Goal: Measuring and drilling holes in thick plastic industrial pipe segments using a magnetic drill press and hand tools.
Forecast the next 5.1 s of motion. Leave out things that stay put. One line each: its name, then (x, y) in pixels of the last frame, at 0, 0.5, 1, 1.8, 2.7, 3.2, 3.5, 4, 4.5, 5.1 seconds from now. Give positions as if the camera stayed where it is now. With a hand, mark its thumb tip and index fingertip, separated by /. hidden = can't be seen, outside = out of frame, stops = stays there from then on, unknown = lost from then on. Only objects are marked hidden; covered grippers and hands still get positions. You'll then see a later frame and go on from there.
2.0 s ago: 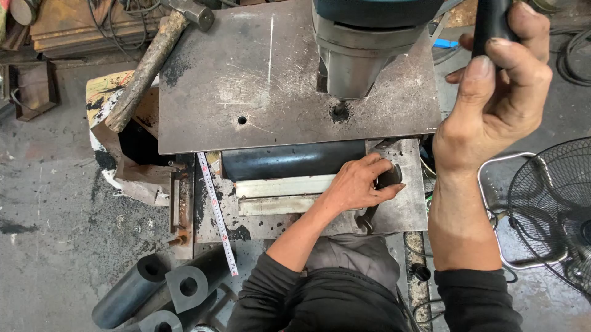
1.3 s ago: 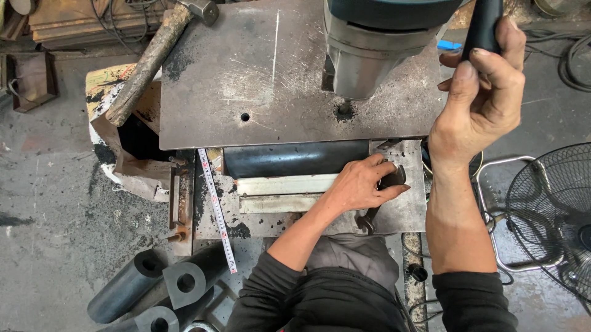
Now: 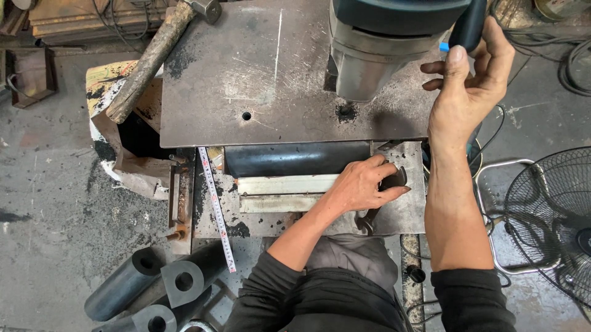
black drill press feed handle: (468, 28) (468, 22) (472, 15) (478, 12) (522, 19) (566, 27) (539, 36) (504, 42) (483, 44) (476, 39)
right hand: (456, 49)/(484, 28) (450, 36)/(478, 16) (450, 22)/(478, 2) (461, 8)/outside (576, 8)/(550, 21) (581, 64)/(533, 19) (557, 70)/(550, 29) (510, 69)/(518, 49) (486, 65)/(498, 44) (478, 54)/(493, 37)

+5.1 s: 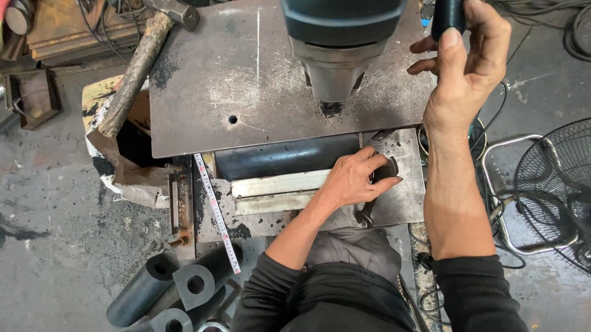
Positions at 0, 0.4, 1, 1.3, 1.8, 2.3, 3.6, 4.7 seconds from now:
black drill press feed handle: (448, 18) (450, 9) outside outside hidden hidden hidden hidden
open-ended steel wrench: (374, 196) (373, 196) (371, 197) (372, 198) (371, 198) (381, 198) (391, 199) (382, 199)
orange-handled paintbrush: (211, 171) (211, 171) (211, 171) (211, 171) (211, 171) (211, 171) (205, 172) (352, 146)
left hand: (397, 183)/(382, 167) (398, 184)/(383, 168) (397, 186)/(382, 169) (398, 186)/(383, 170) (395, 180)/(392, 161) (366, 207)/(360, 194) (217, 180)/(213, 182) (372, 184)/(358, 164)
right hand: (451, 34)/(466, 14) (448, 25)/(468, 6) (444, 10)/(452, 1) outside (431, 107)/(433, 105) (384, 193)/(386, 188) (398, 180)/(385, 178) (378, 189)/(382, 177)

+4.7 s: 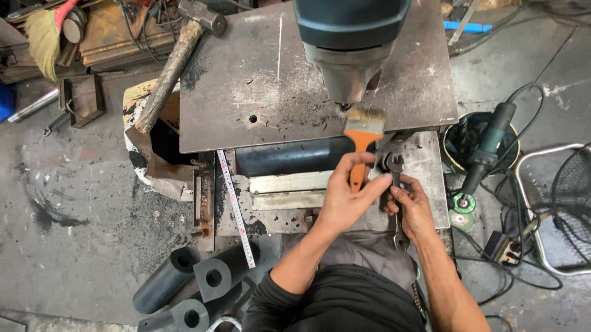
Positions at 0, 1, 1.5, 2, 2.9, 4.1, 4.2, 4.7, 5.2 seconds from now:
orange-handled paintbrush: (362, 140) (304, 101) (295, 97) (331, 118) (405, 145) (316, 81) (314, 79) (280, 94) (253, 106)
left hand: (381, 176)/(368, 157) (271, 71)/(293, 90) (277, 71)/(283, 85) (343, 117)/(336, 117) (416, 183)/(433, 171) (305, 49)/(310, 52) (304, 49)/(304, 50) (258, 66)/(267, 69) (227, 93)/(239, 92)

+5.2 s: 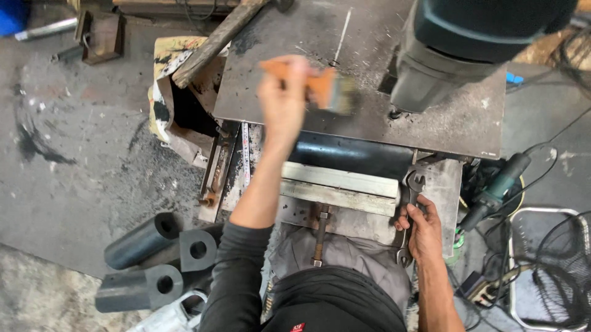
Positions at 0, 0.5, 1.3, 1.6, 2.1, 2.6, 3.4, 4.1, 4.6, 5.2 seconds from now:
open-ended steel wrench: (409, 217) (410, 218) (409, 217) (409, 216) (411, 217) (413, 218) (412, 219) (422, 235) (403, 250) (424, 225)
orange-handled paintbrush: (316, 85) (306, 79) (340, 101) (343, 100) (353, 99) (353, 105) (257, 88) (276, 150) stops
left hand: (299, 63)/(307, 66) (295, 81)/(296, 72) (332, 90)/(334, 84) (348, 100)/(346, 91) (356, 109)/(356, 102) (339, 110)/(345, 103) (246, 110)/(249, 101) (286, 182)/(283, 172) (276, 195)/(269, 186) (289, 177)/(285, 166)
right hand: (410, 207)/(417, 197) (412, 206)/(417, 196) (411, 205)/(416, 195) (411, 205)/(415, 195) (413, 205)/(417, 195) (413, 205)/(418, 195) (417, 203)/(422, 193) (425, 202)/(424, 196) (402, 217)/(400, 210) (425, 183)/(423, 176)

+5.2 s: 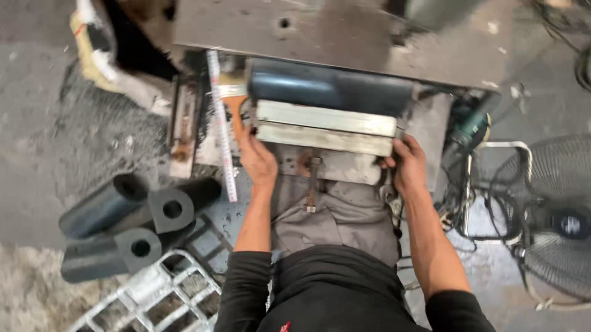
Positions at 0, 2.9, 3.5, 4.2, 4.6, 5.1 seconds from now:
open-ended steel wrench: (395, 183) hidden (366, 162) (313, 165) (271, 195) (358, 169)
long square-headed clamp bolt: (313, 186) hidden (301, 139) (294, 136) (309, 143) (309, 141)
right hand: (398, 141)/(396, 133) (254, 246)/(251, 234) (444, 149)/(400, 150) (333, 165)/(312, 158) (240, 216)/(232, 208) (396, 166)/(331, 183)

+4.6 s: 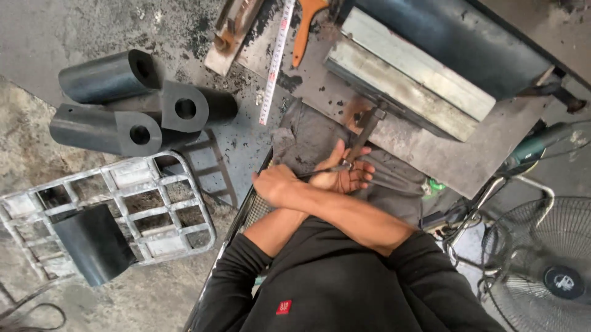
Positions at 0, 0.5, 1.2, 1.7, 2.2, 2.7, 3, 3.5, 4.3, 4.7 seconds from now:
open-ended steel wrench: (300, 176) (433, 217) (376, 180) (501, 189) outside outside outside (533, 163) (542, 181) (522, 152)
long square-headed clamp bolt: (362, 140) (365, 141) (361, 140) (355, 140) (350, 145) (352, 145) (352, 149) (349, 156) stops
left hand: (337, 143)/(368, 151) (336, 139)/(377, 149) (333, 140)/(375, 147) (339, 148)/(364, 159) (358, 171)/(343, 166) (340, 156)/(341, 181) (354, 161)/(346, 176) (342, 164)/(345, 179) (331, 169)/(342, 186) (328, 170)/(342, 184)
right hand: (263, 186)/(257, 174) (482, 237)/(391, 217) (399, 191)/(362, 176) (239, 225)/(235, 223) outside outside outside (503, 185)/(518, 172) (517, 198)/(522, 194) (564, 133)/(547, 142)

